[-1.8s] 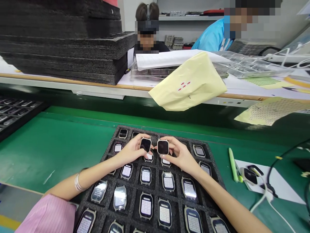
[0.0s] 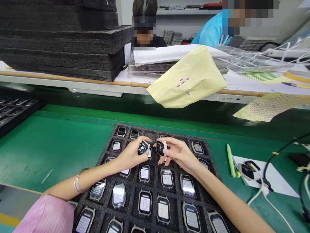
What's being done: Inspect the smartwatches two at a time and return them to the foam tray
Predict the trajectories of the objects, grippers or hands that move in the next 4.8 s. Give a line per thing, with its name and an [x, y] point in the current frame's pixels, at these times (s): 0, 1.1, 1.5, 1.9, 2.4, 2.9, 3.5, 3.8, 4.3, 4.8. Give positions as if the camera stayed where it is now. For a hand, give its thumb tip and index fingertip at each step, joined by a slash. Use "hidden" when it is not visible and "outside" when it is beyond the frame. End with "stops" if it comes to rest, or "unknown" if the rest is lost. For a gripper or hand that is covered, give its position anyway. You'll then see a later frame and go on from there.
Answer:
left hand: [147, 152]/[151, 142] [146, 151]/[149, 140] [147, 149]/[149, 135] [146, 148]/[150, 136] [148, 149]/[150, 137] [147, 151]/[150, 140] [148, 153]/[152, 141] [147, 152]/[151, 141] [147, 151]/[151, 141] [146, 149]/[150, 139]
right hand: [163, 150]/[157, 139] [163, 150]/[157, 139] [164, 145]/[157, 135] [164, 147]/[157, 133] [164, 146]/[158, 131] [164, 148]/[158, 134] [163, 148]/[157, 136] stops

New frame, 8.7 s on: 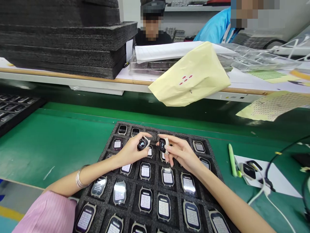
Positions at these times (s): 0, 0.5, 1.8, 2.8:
right hand: [166, 146]/[159, 134] [165, 147]/[159, 134] [166, 143]/[160, 133] [164, 152]/[162, 130]

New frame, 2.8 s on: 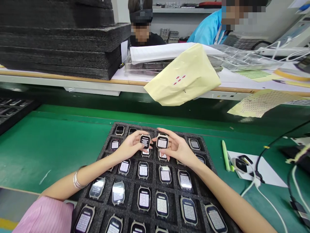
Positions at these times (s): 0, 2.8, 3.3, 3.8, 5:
silver smartwatch: [144, 142] [151, 143] stops
silver smartwatch: [162, 142] [167, 146] stops
large white paper sheet: [163, 52] [163, 52] [163, 52] [163, 52] [177, 34]
clear plastic tray: [155, 65] [155, 65] [155, 65] [155, 65] [209, 40]
right hand: [161, 150]/[158, 129] [211, 156]/[209, 155] [208, 154]/[207, 154] [212, 152]/[208, 153] [230, 36]/[229, 36]

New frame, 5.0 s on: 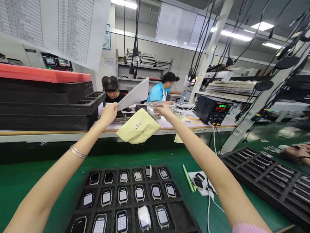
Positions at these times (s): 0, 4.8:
clear plastic tray: [143, 109] outside
left hand: [118, 106]/[119, 109] [143, 190]/[147, 178]
right hand: [154, 105]/[154, 104] [223, 231]/[216, 223]

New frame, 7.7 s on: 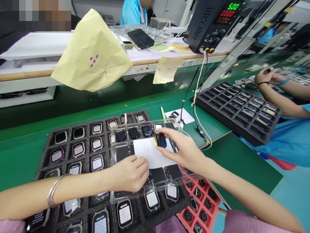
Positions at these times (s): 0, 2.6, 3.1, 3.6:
large white paper sheet: [39, 45] outside hidden hidden
clear plastic tray: [148, 157] outside [85, 7] [82, 32]
left hand: [145, 172]/[145, 169] outside unknown
right hand: [159, 146]/[155, 131] outside outside [116, 5]/[117, 12]

